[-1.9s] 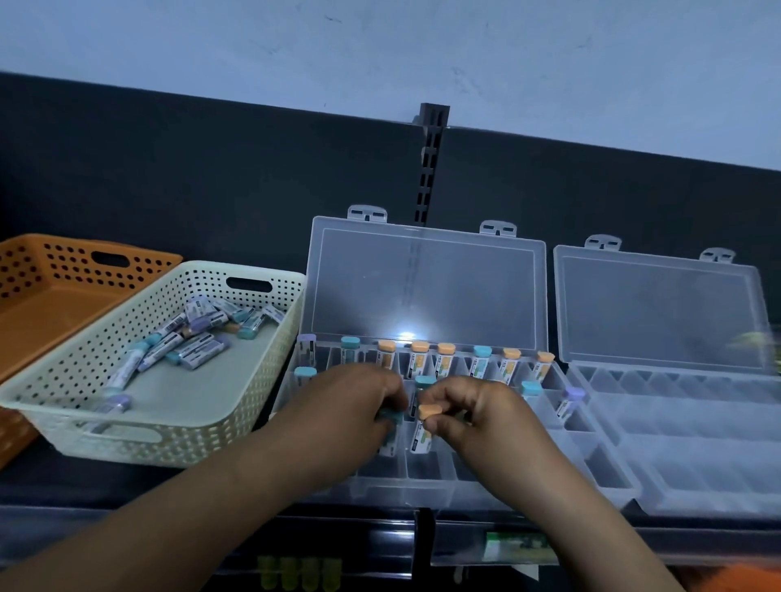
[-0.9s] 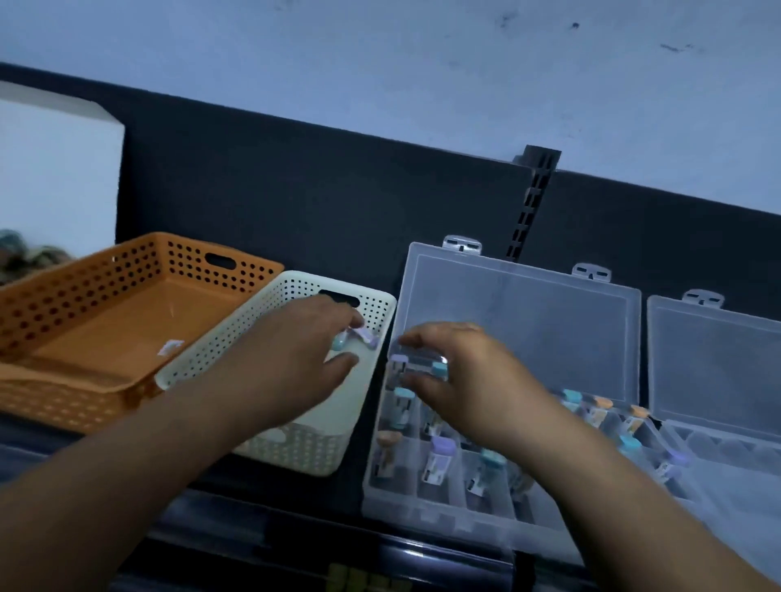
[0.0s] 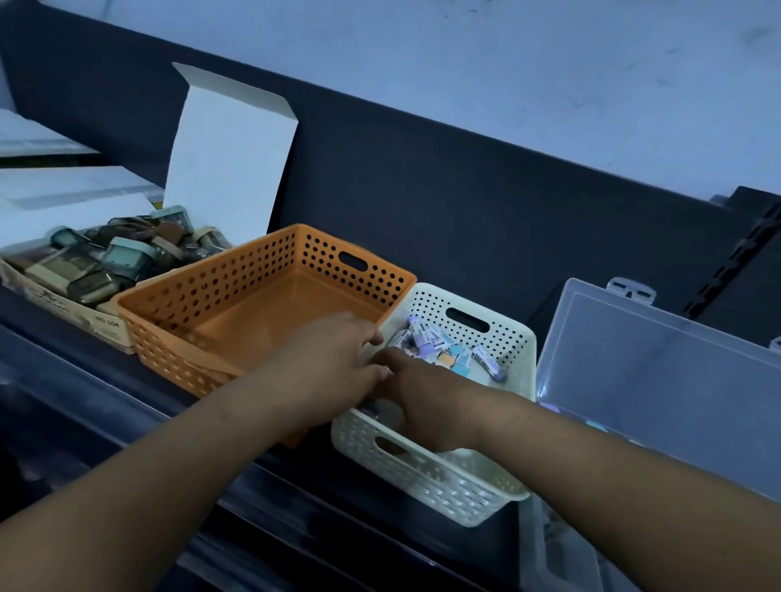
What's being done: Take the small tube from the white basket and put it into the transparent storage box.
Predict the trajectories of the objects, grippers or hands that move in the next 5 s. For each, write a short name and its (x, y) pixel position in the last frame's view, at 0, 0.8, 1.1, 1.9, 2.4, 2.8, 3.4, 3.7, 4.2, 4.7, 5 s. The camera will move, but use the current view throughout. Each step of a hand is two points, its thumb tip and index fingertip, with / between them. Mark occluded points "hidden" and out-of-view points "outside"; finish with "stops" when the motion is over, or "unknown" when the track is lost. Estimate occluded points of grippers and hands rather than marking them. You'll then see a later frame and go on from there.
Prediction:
small tube with teal cap: hidden hidden (441, 357) (745, 458) outside outside stops
small tube with purple cap: (386, 414) (402, 400) (471, 339) outside outside outside outside stops
small tube with teal cap: hidden hidden hidden hidden hidden hidden hidden hidden hidden (418, 382) (439, 346)
left hand: (395, 360)/(392, 325) (394, 365)/(389, 325) (479, 387)/(496, 324) (774, 481)/outside outside outside outside (578, 436)/(576, 347) (412, 376)/(414, 304) (409, 384)/(408, 324) (415, 374)/(425, 295)
right hand: (371, 423)/(356, 394) (394, 412)/(387, 394) (457, 367)/(458, 350) outside outside outside outside (625, 461)/(609, 378) (418, 385)/(418, 351) (413, 395)/(414, 368) (431, 364)/(429, 339)

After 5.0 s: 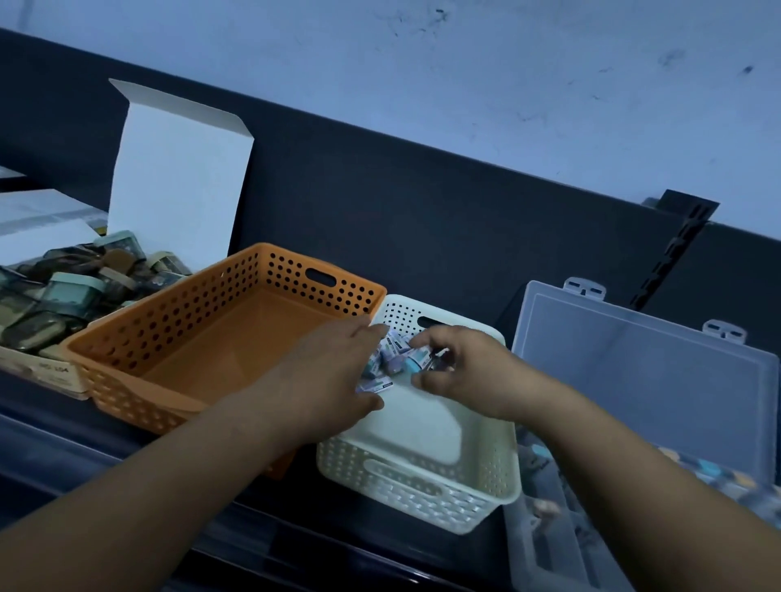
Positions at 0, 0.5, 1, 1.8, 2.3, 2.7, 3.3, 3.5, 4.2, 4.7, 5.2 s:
small tube with teal cap: (416, 360) (559, 373) (760, 451) outside outside outside outside hidden hidden hidden hidden
small tube with purple cap: (439, 358) (601, 395) outside outside outside outside hidden hidden hidden hidden hidden
left hand: (395, 390)/(398, 310) (564, 377)/(556, 382) (719, 430)/(727, 431) outside outside outside (720, 470)/(680, 369) (569, 413)/(546, 319) (389, 364)/(387, 302) (391, 371)/(388, 314) (387, 371)/(379, 308)
right hand: (409, 378)/(405, 352) (615, 356)/(578, 383) outside/(760, 455) outside outside outside (734, 480)/(720, 391) (591, 424)/(588, 338) (377, 377)/(378, 341) (399, 373)/(377, 343) (395, 375)/(389, 359)

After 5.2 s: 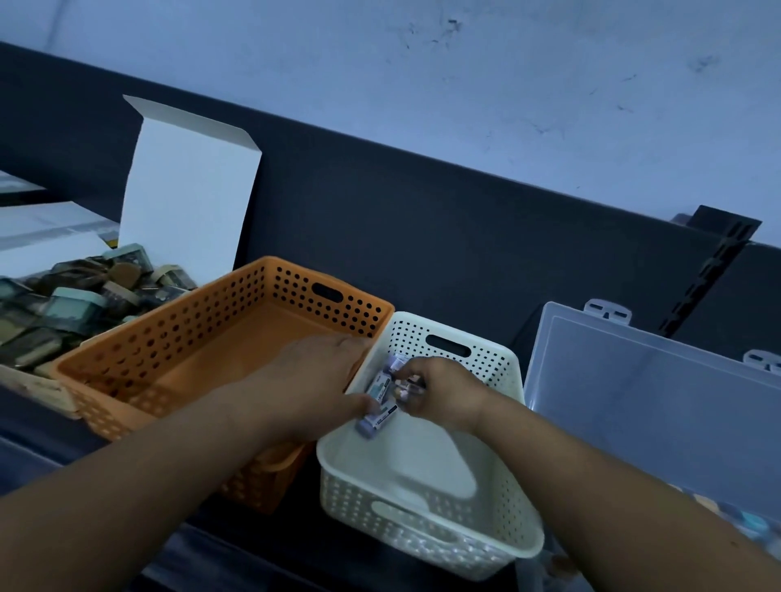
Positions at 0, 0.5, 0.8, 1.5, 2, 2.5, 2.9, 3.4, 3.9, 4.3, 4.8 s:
small tube with purple cap: hidden (432, 357) (508, 369) (610, 419) (588, 460) (586, 466) (587, 476) (574, 475) (555, 474) stops
small tube with orange cap: (406, 389) (462, 381) (543, 396) (665, 443) (632, 482) (622, 484) (615, 484) (611, 489) hidden hidden hidden
small tube with purple cap: (377, 419) (377, 419) (377, 419) (377, 419) (377, 419) (377, 419) (377, 419) (377, 419) (377, 419) (377, 419) (452, 414)
left hand: (388, 399)/(383, 330) (440, 372)/(460, 350) (507, 385)/(498, 368) (581, 401)/(579, 389) (565, 436)/(576, 439) (563, 442)/(576, 444) (562, 448)/(572, 457) (548, 448)/(558, 456) (443, 372)/(448, 344) (374, 382)/(382, 349) (377, 382)/(385, 343)
right hand: (400, 399)/(394, 382) (446, 377)/(432, 352) (526, 404)/(501, 356) (634, 419)/(632, 408) (615, 461)/(617, 465) (610, 462)/(607, 469) (599, 466)/(589, 463) (591, 469)/(597, 462) (493, 398)/(483, 367) (382, 431)/(360, 388) (385, 414)/(400, 416)

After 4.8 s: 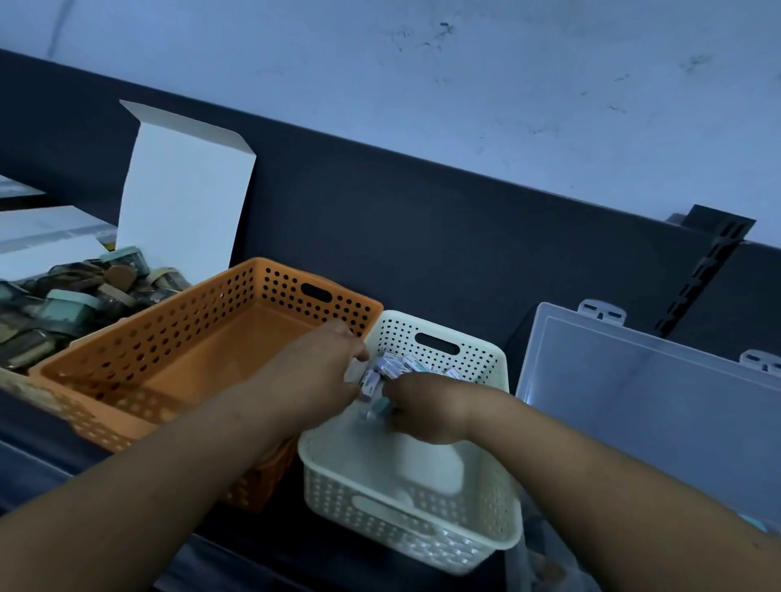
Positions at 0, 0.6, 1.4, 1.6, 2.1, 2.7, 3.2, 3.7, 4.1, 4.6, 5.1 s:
small tube with purple cap: (437, 412) (557, 407) (620, 493) (623, 496) (630, 500) hidden hidden hidden hidden hidden (663, 516)
small tube with teal cap: (381, 403) (663, 404) (687, 518) (676, 521) (676, 521) hidden hidden hidden hidden hidden (668, 518)
small tube with purple cap: hidden hidden (413, 399) (413, 399) (413, 399) hidden hidden hidden (389, 371) (519, 393) (696, 445)
small tube with purple cap: hidden hidden hidden hidden hidden hidden hidden hidden (405, 367) (551, 404) outside
left hand: (368, 383)/(376, 344) (557, 389)/(561, 387) (639, 476)/(646, 475) (639, 482)/(647, 484) (639, 488)/(644, 470) (452, 394)/(444, 310) (378, 397)/(368, 317) (377, 404)/(372, 323) (378, 404)/(385, 313) (532, 401)/(520, 394) (672, 440)/(698, 448)
right hand: (377, 415)/(393, 417) (632, 403)/(633, 399) (683, 509)/(699, 510) (670, 515)/(682, 510) (665, 506)/(684, 493) (460, 411)/(467, 330) (354, 406)/(367, 350) (355, 406)/(365, 387) (379, 395)/(380, 352) (529, 425)/(527, 363) outside

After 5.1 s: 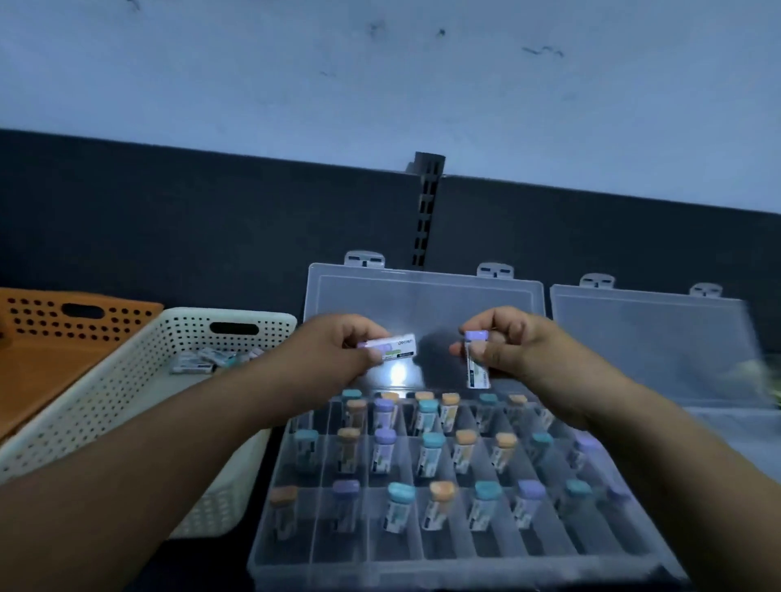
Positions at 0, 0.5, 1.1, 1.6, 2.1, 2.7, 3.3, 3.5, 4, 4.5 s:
small tube with purple cap: (389, 348) (466, 387) (459, 415) (455, 415) hidden hidden hidden hidden hidden hidden
small tube with purple cap: (477, 359) (518, 395) (498, 418) (499, 419) hidden hidden hidden hidden hidden hidden
small tube with teal cap: hidden hidden hidden hidden hidden hidden (173, 372) (182, 370) (152, 351) (244, 335)
small tube with teal cap: hidden hidden hidden hidden hidden hidden hidden hidden (179, 352) (310, 329)
left hand: (381, 350)/(398, 350) (457, 373)/(470, 374) (463, 403)/(469, 396) (460, 405)/(456, 396) (378, 371)/(359, 292) (134, 368)/(116, 291) (133, 378)/(121, 304) (133, 379)/(122, 307) (128, 376)/(135, 297) (225, 333)/(224, 331)
right hand: (470, 349)/(462, 342) (521, 383)/(525, 382) (498, 413)/(497, 413) (495, 411)/(503, 403) (396, 375)/(399, 309) (168, 371)/(186, 312) (164, 387)/(183, 357) (191, 381)/(197, 370) (165, 367)/(161, 357) (299, 346)/(286, 332)

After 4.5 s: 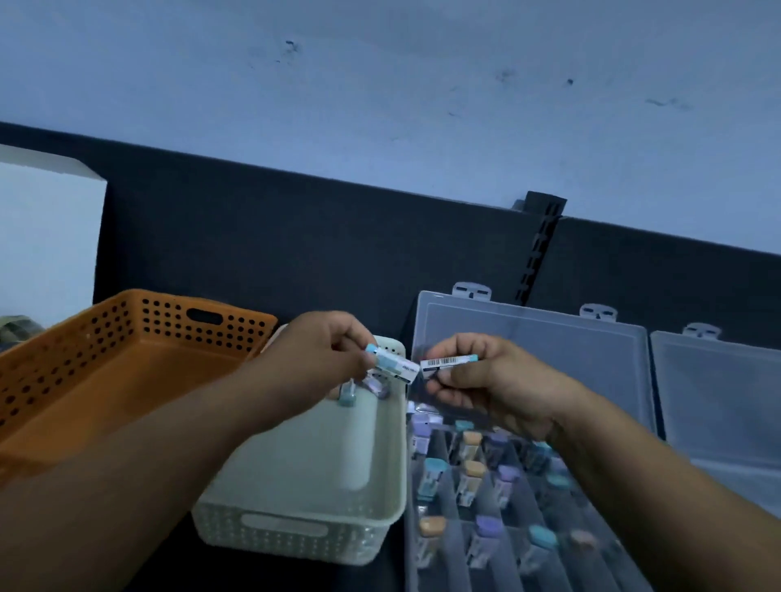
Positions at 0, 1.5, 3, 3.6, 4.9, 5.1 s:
small tube with teal cap: (392, 363) (640, 465) hidden hidden hidden hidden
small tube with teal cap: (449, 361) (672, 475) hidden hidden hidden hidden
small tube with teal cap: (348, 391) (348, 391) (348, 391) (329, 388) (370, 356) (397, 365)
small tube with purple cap: (375, 385) (375, 385) (375, 385) hidden (335, 415) (337, 417)
left hand: (373, 358)/(374, 357) (638, 452)/(654, 455) (364, 365)/(342, 290) (290, 398)/(281, 321) (334, 410)/(314, 414) (332, 421)/(324, 405)
right hand: (435, 376)/(427, 362) (676, 467)/(678, 461) (398, 377)/(401, 312) (310, 400)/(320, 384) (378, 357)/(354, 357) (403, 370)/(382, 358)

